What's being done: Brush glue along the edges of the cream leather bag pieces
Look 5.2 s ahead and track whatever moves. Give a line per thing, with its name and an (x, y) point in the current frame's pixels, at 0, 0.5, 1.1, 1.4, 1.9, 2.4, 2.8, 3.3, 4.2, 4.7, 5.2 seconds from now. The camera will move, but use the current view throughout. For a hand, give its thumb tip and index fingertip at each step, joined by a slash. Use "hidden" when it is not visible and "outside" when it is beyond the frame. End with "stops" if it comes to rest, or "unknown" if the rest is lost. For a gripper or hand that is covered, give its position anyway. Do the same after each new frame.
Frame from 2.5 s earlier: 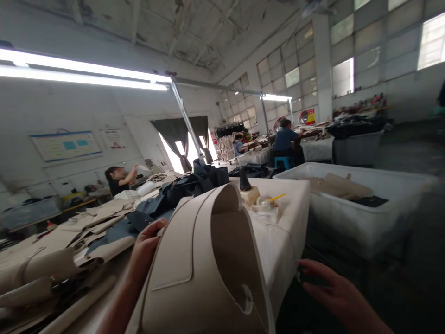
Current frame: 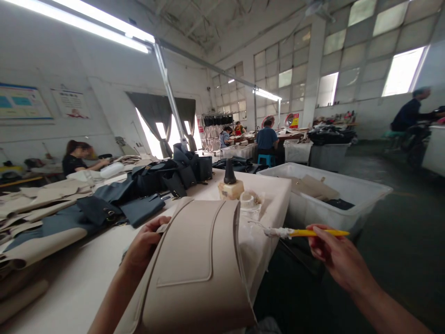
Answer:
cream leather bag piece: (195, 267) (206, 270) (220, 261) (218, 260) (219, 262) (221, 262) (214, 268) (212, 272) (207, 265) (204, 254) (207, 280)
yellow-handled glue brush: (306, 233) (305, 239) (284, 226) (278, 224) (280, 237) (278, 231) (292, 264) (300, 290) (316, 258) (283, 242) (275, 283)
left hand: (166, 242)/(165, 230) (185, 241)/(184, 233) (192, 240)/(198, 230) (189, 241)/(197, 229) (190, 241)/(196, 230) (191, 242)/(197, 231) (192, 243)/(196, 233) (189, 244)/(194, 235) (183, 221)/(191, 214) (179, 227)/(185, 221) (177, 245)/(181, 242)
right hand: (312, 226)/(307, 229) (313, 232)/(307, 235) (281, 223)/(278, 228) (274, 223)/(273, 229) (274, 232)/(275, 242) (272, 230)/(274, 239) (283, 259)/(283, 272) (292, 285)/(292, 300) (311, 255)/(304, 264) (277, 237)/(275, 245) (266, 270)/(266, 281)

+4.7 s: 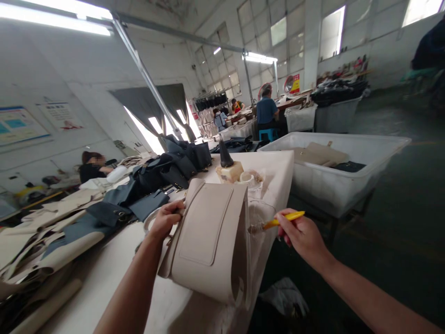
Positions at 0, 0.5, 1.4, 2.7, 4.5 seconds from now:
cream leather bag piece: (207, 239) (211, 264) (215, 264) hidden (216, 273)
yellow-handled glue brush: (277, 222) (269, 258) (278, 298) (278, 295) (273, 299)
left hand: (178, 219)/(183, 213) (177, 236)/(179, 233) (183, 248)/(183, 244) unknown
right hand: (275, 214)/(275, 222) (265, 249)/(267, 258) (266, 289)/(274, 310) (275, 276)/(277, 289) (272, 280)/(275, 294)

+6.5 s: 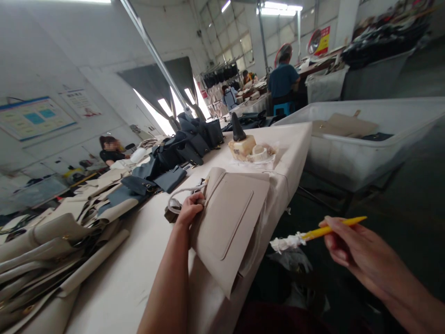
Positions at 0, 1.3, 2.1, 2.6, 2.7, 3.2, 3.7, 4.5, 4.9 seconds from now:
cream leather bag piece: (231, 227) (220, 195) (220, 199) (216, 199) (213, 198) (215, 200) (217, 204) (220, 204) (221, 205)
yellow-handled glue brush: (316, 233) (412, 229) (317, 213) (286, 216) (281, 217) (280, 218) (280, 224) (280, 213) (284, 226)
left hand: (201, 208)/(202, 203) (200, 210)/(192, 220) (202, 208)/(191, 217) (198, 211)/(188, 218) (196, 211)/(187, 218) (197, 215)/(191, 221) (199, 220)/(193, 223) stops
right hand: (324, 218)/(322, 230) (432, 214)/(410, 223) (319, 209)/(312, 213) (287, 217)/(285, 219) (284, 217)/(282, 219) (275, 217)/(278, 225) (277, 215)/(282, 225) (276, 214)/(275, 219) (279, 219)/(280, 230)

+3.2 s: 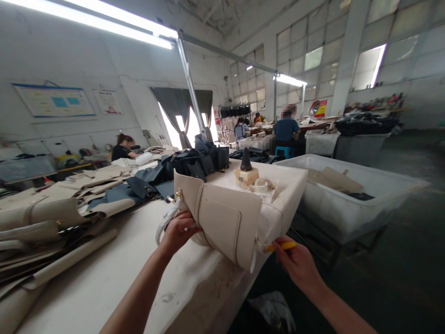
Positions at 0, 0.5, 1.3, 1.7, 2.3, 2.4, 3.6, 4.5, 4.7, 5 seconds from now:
cream leather bag piece: (221, 218) (222, 221) (224, 222) (225, 224) (223, 229) (223, 230) (223, 225) stops
yellow-handled glue brush: (277, 247) (276, 251) (277, 242) (279, 254) (281, 248) (283, 241) (289, 227) (291, 230) (282, 226) (274, 223)
left hand: (203, 228)/(195, 233) (203, 233)/(197, 235) (205, 233)/(196, 236) (205, 233)/(199, 237) (203, 240)/(199, 240) (204, 240)/(200, 240) (206, 238)/(200, 240) (205, 239)/(204, 238) stops
right hand: (273, 244)/(273, 253) (276, 242)/(277, 253) (274, 242)/(271, 247) (276, 246)/(275, 258) (279, 240)/(278, 250) (278, 236)/(277, 244) (293, 220)/(287, 227) (292, 221)/(287, 226) (284, 215)/(281, 224) (279, 210)/(276, 216)

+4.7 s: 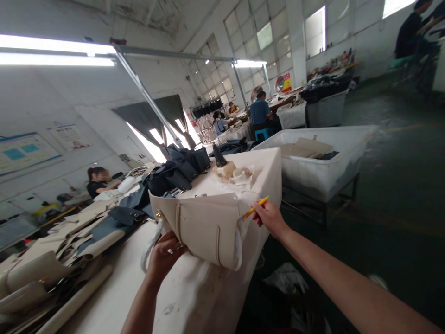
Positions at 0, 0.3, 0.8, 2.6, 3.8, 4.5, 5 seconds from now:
cream leather bag piece: (202, 227) (200, 227) (201, 231) (195, 263) (191, 221) (199, 238) (201, 225)
yellow-handled glue brush: (254, 210) (251, 209) (256, 235) (322, 236) (311, 225) (259, 165) (243, 165)
left hand: (187, 246)/(188, 245) (187, 245)/(187, 245) (187, 250)/(187, 248) outside (152, 191)/(151, 192) (161, 219)/(161, 215) (167, 219)/(167, 215)
right hand: (252, 200)/(254, 207) (252, 195)/(251, 202) (253, 226)/(257, 236) (329, 229)/(327, 233) (313, 217)/(312, 221) (258, 157)/(261, 164) (240, 158)/(242, 158)

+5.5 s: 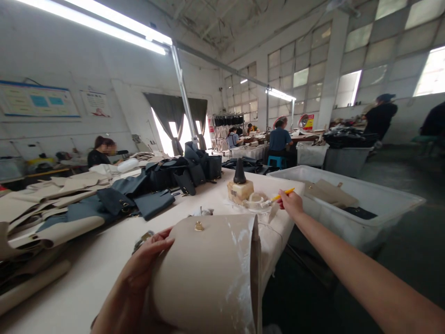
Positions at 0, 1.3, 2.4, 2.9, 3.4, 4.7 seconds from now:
cream leather bag piece: (205, 276) (208, 296) (208, 302) (206, 291) (211, 291) (202, 281)
yellow-handled glue brush: (278, 198) (281, 244) (285, 259) outside (329, 323) (276, 247)
left hand: (178, 242)/(183, 228) (186, 241)/(192, 226) (187, 242)/(192, 229) (185, 244)/(187, 233) (195, 227)/(195, 227) (175, 249)/(188, 249)
right hand: (278, 189)/(279, 196) (281, 236)/(282, 244) (283, 249)/(284, 259) (301, 331)/outside (336, 309)/(327, 311) (275, 236)/(275, 242)

